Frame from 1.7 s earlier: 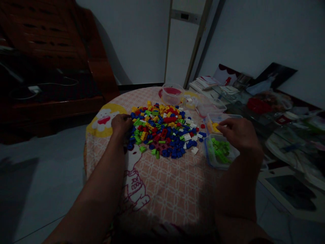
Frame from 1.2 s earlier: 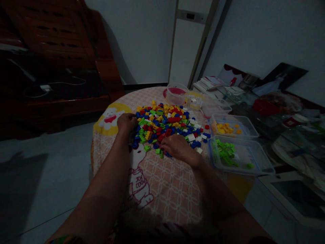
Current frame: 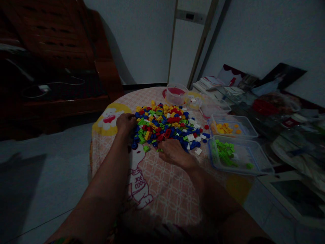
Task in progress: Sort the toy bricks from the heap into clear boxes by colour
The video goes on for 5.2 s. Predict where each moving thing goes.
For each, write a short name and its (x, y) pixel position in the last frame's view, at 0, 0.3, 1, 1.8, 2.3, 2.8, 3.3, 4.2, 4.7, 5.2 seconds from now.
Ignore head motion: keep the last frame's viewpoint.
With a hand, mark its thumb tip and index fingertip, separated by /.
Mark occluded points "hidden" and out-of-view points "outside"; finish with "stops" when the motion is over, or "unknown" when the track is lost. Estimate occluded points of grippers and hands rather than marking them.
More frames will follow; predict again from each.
white square brick: (190, 138) (190, 138) (190, 138) (190, 138) (190, 138) (190, 138) (190, 138) (171, 142) stops
small green brick: (159, 150) (183, 138) hidden hidden hidden hidden hidden hidden hidden hidden
narrow green brick: (162, 152) (186, 139) hidden hidden hidden hidden hidden hidden hidden hidden
green brick: (146, 148) (146, 148) (146, 148) (146, 149) (162, 145) hidden hidden hidden hidden hidden
long green brick: (165, 142) (165, 142) (165, 142) (165, 142) (165, 142) (165, 142) (165, 142) (175, 138) hidden hidden
right hand: (161, 153)/(160, 153) (183, 139)/(183, 141) (227, 130)/(231, 133) (148, 158)/(144, 158) (161, 148)/(160, 148) (231, 133)/(227, 135) (195, 136)/(191, 133) (177, 141)/(173, 139) (191, 135)/(189, 134) (224, 134)/(229, 139)

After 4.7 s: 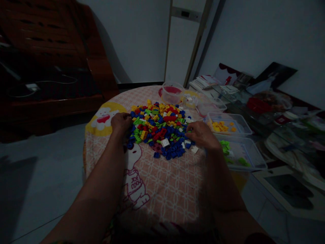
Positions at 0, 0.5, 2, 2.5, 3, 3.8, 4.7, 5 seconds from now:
right hand: (187, 134)/(185, 133) (220, 132)/(224, 136) (182, 139)/(182, 139) (221, 134)/(219, 136) (183, 128)/(181, 131) (181, 138)/(179, 137) (219, 126)/(217, 129) (185, 133)/(180, 136)

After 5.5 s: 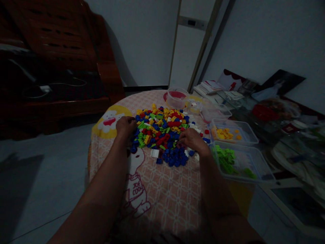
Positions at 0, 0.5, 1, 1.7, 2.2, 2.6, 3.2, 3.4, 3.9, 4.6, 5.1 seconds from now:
right hand: (183, 142)/(179, 145) (199, 135)/(196, 137) (192, 135)/(189, 136) (178, 142)/(177, 145) (178, 147)/(176, 147) (181, 144)/(179, 147) (226, 138)/(223, 139) (197, 137)/(192, 138) (178, 144)/(173, 143) (175, 147)/(171, 146) (171, 149)/(169, 148)

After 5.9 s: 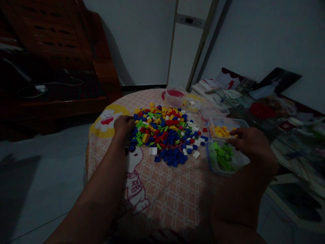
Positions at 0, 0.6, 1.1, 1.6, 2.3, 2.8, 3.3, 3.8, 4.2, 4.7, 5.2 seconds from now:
right hand: (227, 139)/(225, 138) (168, 145)/(168, 147) (170, 148)/(167, 150) (169, 147)/(168, 148) (229, 138)/(225, 138) (168, 140)/(165, 143) (159, 148)/(158, 147) (160, 142)/(160, 144) (200, 134)/(197, 138) (203, 132)/(200, 135) (180, 143)/(175, 144)

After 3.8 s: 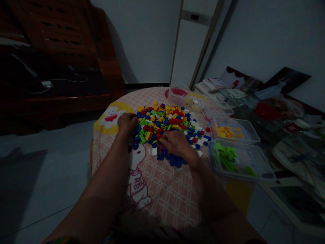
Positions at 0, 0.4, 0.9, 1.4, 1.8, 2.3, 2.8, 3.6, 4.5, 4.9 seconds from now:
right hand: (162, 141)/(163, 142) (203, 134)/(200, 138) (206, 131)/(203, 135) (182, 142)/(177, 142) (184, 139)/(182, 140) (215, 135)/(212, 140) (216, 131)/(212, 134) (156, 143)/(152, 143) (211, 132)/(209, 135) (218, 132)/(217, 137)

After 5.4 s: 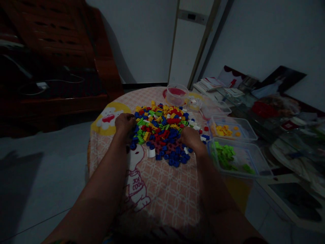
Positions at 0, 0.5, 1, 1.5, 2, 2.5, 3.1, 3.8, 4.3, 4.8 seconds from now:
small green brick: hidden hidden hidden hidden hidden (180, 133) (209, 130) hidden hidden hidden
right hand: (181, 138)/(181, 137) (180, 137)/(178, 136) (185, 133)/(181, 133) (185, 137)/(181, 135) (182, 136)/(178, 135) (180, 136)/(178, 133) (211, 132)/(207, 130) (181, 135)/(179, 134) (172, 138)/(168, 139) (173, 138)/(171, 137)

